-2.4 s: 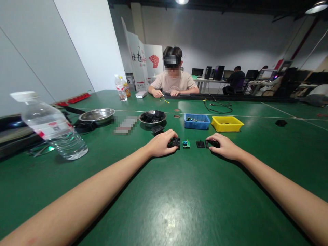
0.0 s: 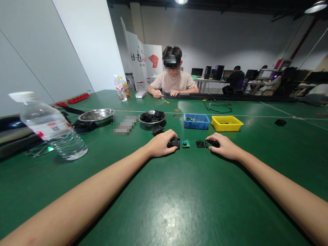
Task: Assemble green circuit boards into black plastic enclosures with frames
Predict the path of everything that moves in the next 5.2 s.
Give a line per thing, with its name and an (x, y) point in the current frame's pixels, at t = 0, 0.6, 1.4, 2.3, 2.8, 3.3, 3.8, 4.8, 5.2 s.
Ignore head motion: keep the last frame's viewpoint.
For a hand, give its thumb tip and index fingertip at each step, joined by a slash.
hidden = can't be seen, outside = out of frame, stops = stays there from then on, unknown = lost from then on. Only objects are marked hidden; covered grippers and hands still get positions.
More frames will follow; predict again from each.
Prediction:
right hand: (210, 148)/(205, 142) (210, 148)/(206, 142) (210, 140)/(208, 136) (206, 145)/(204, 137) (207, 145)/(204, 140) (205, 147)/(202, 143) (205, 147)/(203, 144) (206, 146)/(203, 142) (207, 142)/(206, 139)

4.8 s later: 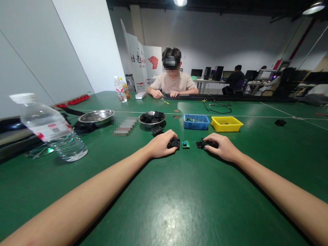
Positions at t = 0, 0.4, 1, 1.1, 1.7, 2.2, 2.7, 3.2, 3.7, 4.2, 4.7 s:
green circuit board: (186, 145) (186, 145) (186, 145) (186, 145) (186, 145) (186, 145) (186, 145) (186, 145) (189, 147) (193, 142) (191, 143)
left hand: (176, 148)/(177, 142) (175, 149)/(177, 142) (176, 148)/(178, 140) (176, 148)/(179, 140) (176, 148)/(180, 140) (176, 147)/(179, 140) (177, 147)/(178, 142) (175, 147)/(178, 139) (176, 142)/(180, 134) (180, 147)/(180, 140) (188, 152)/(188, 139)
right hand: (206, 146)/(203, 143) (207, 143)/(206, 139) (209, 143)/(207, 140) (210, 143)/(207, 139) (210, 145)/(206, 141) (210, 148)/(204, 141) (211, 148)/(203, 139) (189, 154)/(182, 142) (189, 151)/(186, 147) (194, 146)/(191, 140) (193, 148)/(191, 141)

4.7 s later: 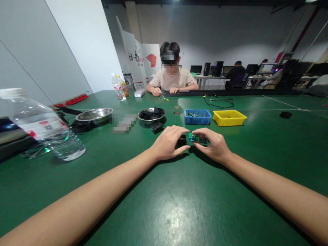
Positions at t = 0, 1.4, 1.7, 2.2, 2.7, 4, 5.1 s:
right hand: (195, 142)/(192, 135) (194, 141)/(192, 135) (194, 143)/(192, 137) (194, 143)/(191, 138) (194, 142)/(192, 135) (192, 146)/(191, 145) (192, 147)/(189, 139)

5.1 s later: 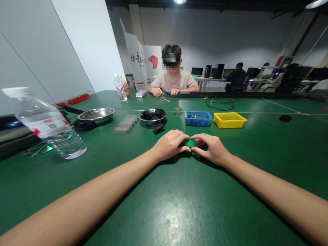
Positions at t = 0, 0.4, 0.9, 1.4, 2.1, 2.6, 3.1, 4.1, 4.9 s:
left hand: (193, 152)/(189, 140) (189, 146)/(187, 138) (188, 145)/(186, 138) (188, 145)/(186, 138) (185, 145)/(182, 136) (184, 145)/(181, 139) stops
right hand: (192, 148)/(190, 140) (195, 145)/(191, 138) (195, 146)/(192, 138) (194, 146)/(192, 138) (196, 144)/(193, 138) (197, 145)/(194, 139) (197, 145)/(195, 139) (201, 145)/(196, 141) (204, 138)/(199, 139)

